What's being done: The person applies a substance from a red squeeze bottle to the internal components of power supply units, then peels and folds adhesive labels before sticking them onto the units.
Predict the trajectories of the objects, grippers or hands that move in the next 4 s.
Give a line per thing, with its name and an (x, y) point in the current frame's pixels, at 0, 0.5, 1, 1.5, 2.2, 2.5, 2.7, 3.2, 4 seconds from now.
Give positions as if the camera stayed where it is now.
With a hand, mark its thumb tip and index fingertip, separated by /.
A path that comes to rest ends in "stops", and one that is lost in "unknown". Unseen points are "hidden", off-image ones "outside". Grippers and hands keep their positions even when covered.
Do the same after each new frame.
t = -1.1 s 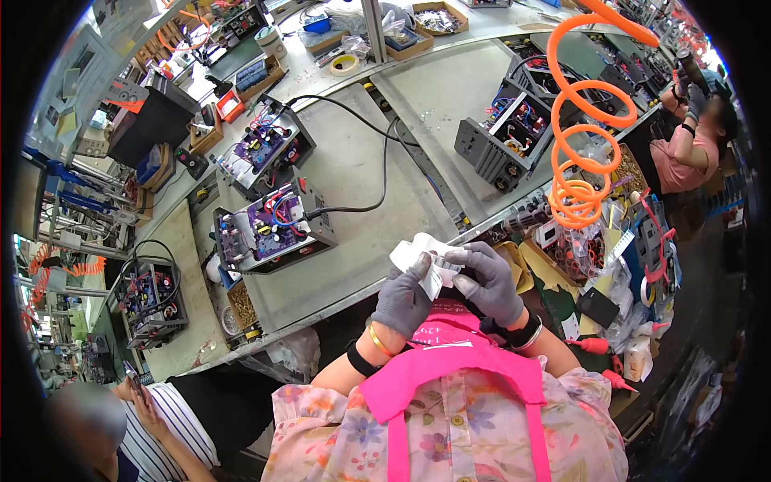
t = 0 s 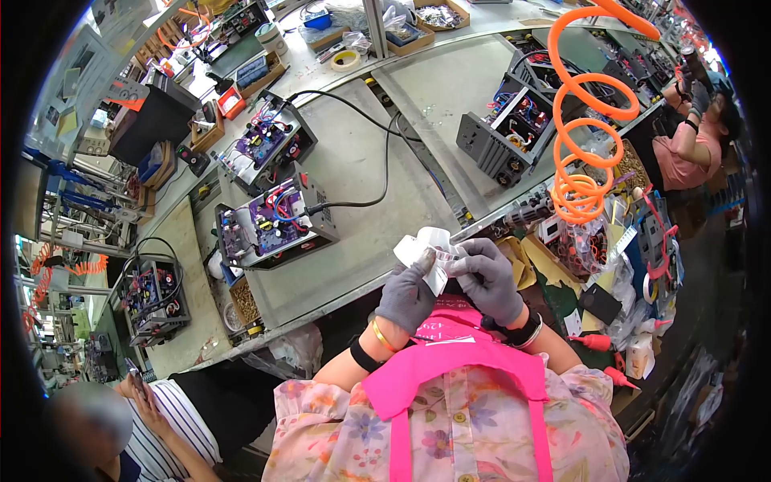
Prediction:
white adhesive label strip: (428, 254) (430, 255) (429, 255) (431, 250) (457, 229) (453, 184) (476, 178) (443, 243) (440, 244)
left hand: (427, 255)/(431, 243) (427, 254)/(431, 242) (429, 254)/(429, 241) (430, 249)/(432, 235) (414, 258)/(399, 231) (446, 266)/(442, 239) (454, 259)/(463, 254) (416, 207)/(475, 213) (396, 180)/(419, 167)
right hand: (458, 272)/(454, 267) (454, 282)/(453, 267) (458, 277)/(454, 266) (446, 280)/(454, 263) (457, 188)/(455, 178) (494, 152)/(492, 133) (516, 127)/(518, 104) (448, 178)/(449, 166) (478, 218)/(448, 212)

